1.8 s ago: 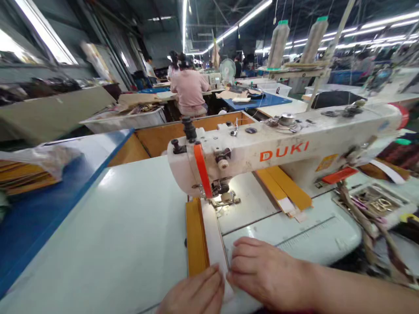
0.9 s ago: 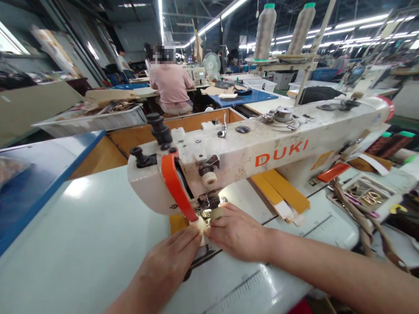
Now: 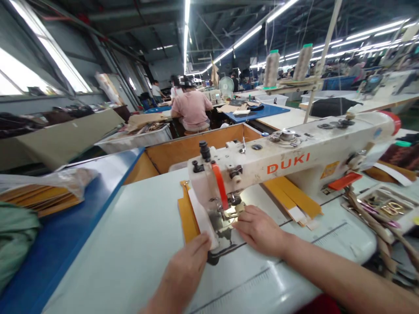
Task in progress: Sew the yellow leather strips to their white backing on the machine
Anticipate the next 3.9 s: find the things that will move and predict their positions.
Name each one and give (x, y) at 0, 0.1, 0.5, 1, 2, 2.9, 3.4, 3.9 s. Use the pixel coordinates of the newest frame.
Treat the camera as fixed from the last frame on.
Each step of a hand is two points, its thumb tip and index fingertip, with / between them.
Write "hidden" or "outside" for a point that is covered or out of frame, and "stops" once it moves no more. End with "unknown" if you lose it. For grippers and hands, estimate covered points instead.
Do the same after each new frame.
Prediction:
yellow zipper panel with white backing: (195, 218) (191, 230) (188, 265) (194, 284) hidden (193, 250) (192, 245) (191, 239)
white-backed leather strip: hidden hidden hidden hidden hidden (271, 182) (273, 184) (285, 181)
stack of white-backed yellow strips: (283, 198) (283, 198) (283, 198) (283, 198) (273, 185) (264, 190) (266, 191) (264, 197)
left hand: (205, 249)/(213, 241) (201, 271)/(212, 258) (186, 275)/(204, 253) (186, 242)/(192, 235) unknown
right hand: (236, 227)/(235, 230) (236, 228)/(234, 231) (244, 261)/(243, 265) (223, 295)/(211, 282) (280, 200)/(279, 197) (286, 201)/(283, 194) (287, 193)/(286, 199) (286, 186)/(287, 182)

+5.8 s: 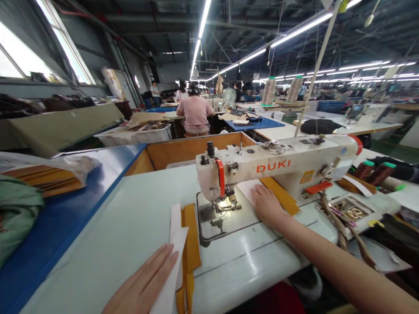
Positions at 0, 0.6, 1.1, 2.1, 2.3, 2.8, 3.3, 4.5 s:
yellow zipper panel with white backing: (187, 253) (190, 253) (190, 250) (200, 274) (202, 268) (204, 258) (204, 252) (203, 259)
white-backed leather strip: (172, 272) (178, 271) (186, 272) (212, 272) (210, 268) (212, 259) (213, 254) (213, 261)
stack of white-backed yellow strips: (252, 194) (261, 199) stops
left hand: (151, 289)/(171, 262) (172, 259)/(186, 242) (177, 245)/(189, 229) (202, 245)/(213, 231) (200, 250)/(213, 234) (204, 251)/(216, 232) (201, 253)/(215, 235) (201, 249)/(214, 235)
right hand: (256, 200)/(251, 191) (242, 228)/(233, 225) (192, 250)/(196, 249) (216, 295)/(215, 280) (214, 295)/(214, 279) (215, 286)/(215, 281) (214, 281)/(213, 273) (215, 284)/(215, 279)

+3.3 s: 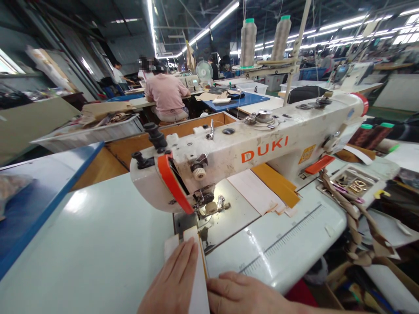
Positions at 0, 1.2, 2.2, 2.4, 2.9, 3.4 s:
yellow zipper panel with white backing: (186, 283) (185, 295) outside outside (199, 285) (198, 277)
white-backed leather strip: (198, 282) (199, 292) outside (204, 308) (209, 280) (209, 272)
left hand: (182, 285)/(199, 253) (181, 279)/(198, 251) (189, 276)/(203, 251) (190, 275)/(204, 249) (196, 247)/(206, 224) (195, 243)/(203, 225)
right hand: outside/(202, 307) outside (199, 288)/(209, 285) (200, 281)/(211, 283) (202, 252)/(213, 254) (202, 246)/(210, 248)

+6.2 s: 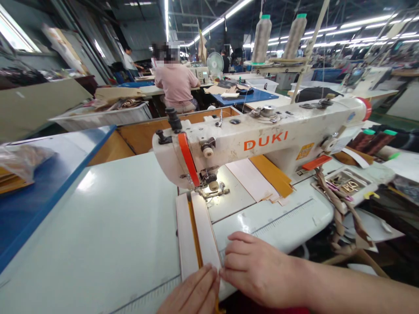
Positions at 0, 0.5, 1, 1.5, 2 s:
yellow zipper panel with white backing: (195, 240) (193, 237) (194, 228) (190, 209) (194, 207)
white-backed leather strip: (206, 237) (204, 235) (204, 227) (199, 205) (201, 200)
right hand: (229, 282)/(227, 283) (229, 281)/(227, 284) (222, 259)/(226, 263) (209, 219)/(212, 222) (207, 207)/(211, 211)

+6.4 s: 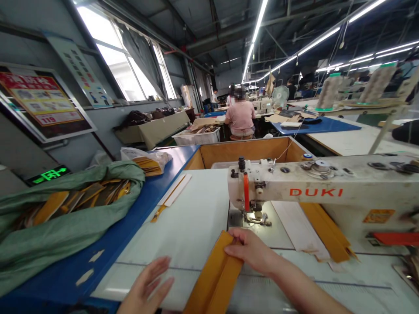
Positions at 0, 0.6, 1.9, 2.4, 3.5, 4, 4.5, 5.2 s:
yellow zipper panel: (216, 279) (216, 234) (217, 256) (210, 265) (231, 268) (227, 271) (228, 264) (229, 259)
white-backed leather strip: hidden hidden (254, 296) (220, 264) (216, 272) (236, 275) (237, 267) (237, 263)
left hand: (169, 282)/(162, 266) (219, 220)/(214, 211) (216, 246)/(218, 223) (209, 244)/(220, 235) (212, 248)/(226, 231) (227, 250)/(241, 242) (230, 249)/(243, 238) (231, 249)/(243, 236)
right hand: (223, 250)/(222, 248) (279, 241)/(271, 233) outside (227, 276)/(218, 261) (231, 267)/(230, 250) (233, 285)/(232, 258) (234, 289)/(234, 263) (233, 282)/(233, 261)

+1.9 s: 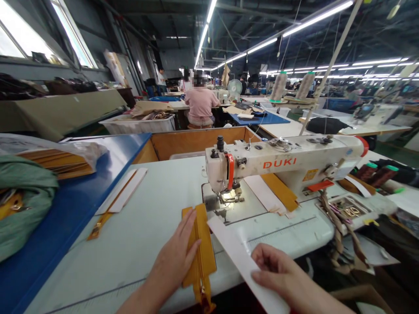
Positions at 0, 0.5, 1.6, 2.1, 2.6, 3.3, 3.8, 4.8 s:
yellow zipper panel: (198, 247) (191, 259) (215, 252) (210, 258) (211, 250) (211, 245) (211, 252) (214, 239)
white-backed leather strip: (245, 263) (202, 254) (199, 263) (220, 256) (220, 249) (220, 246) (221, 250) (224, 238)
left hand: (195, 238)/(195, 214) (186, 239)/(197, 226) (190, 242)/(204, 220) (207, 238)/(220, 226) (210, 236)/(221, 222) (211, 235)/(222, 219) (209, 233)/(220, 222) (219, 220)/(225, 211)
right hand: (254, 279)/(260, 272) (216, 259)/(202, 250) (214, 251)/(211, 236) (219, 267)/(214, 243) (220, 270)/(216, 247) (218, 264)/(215, 245) (224, 242)/(221, 232) (222, 229)/(227, 233)

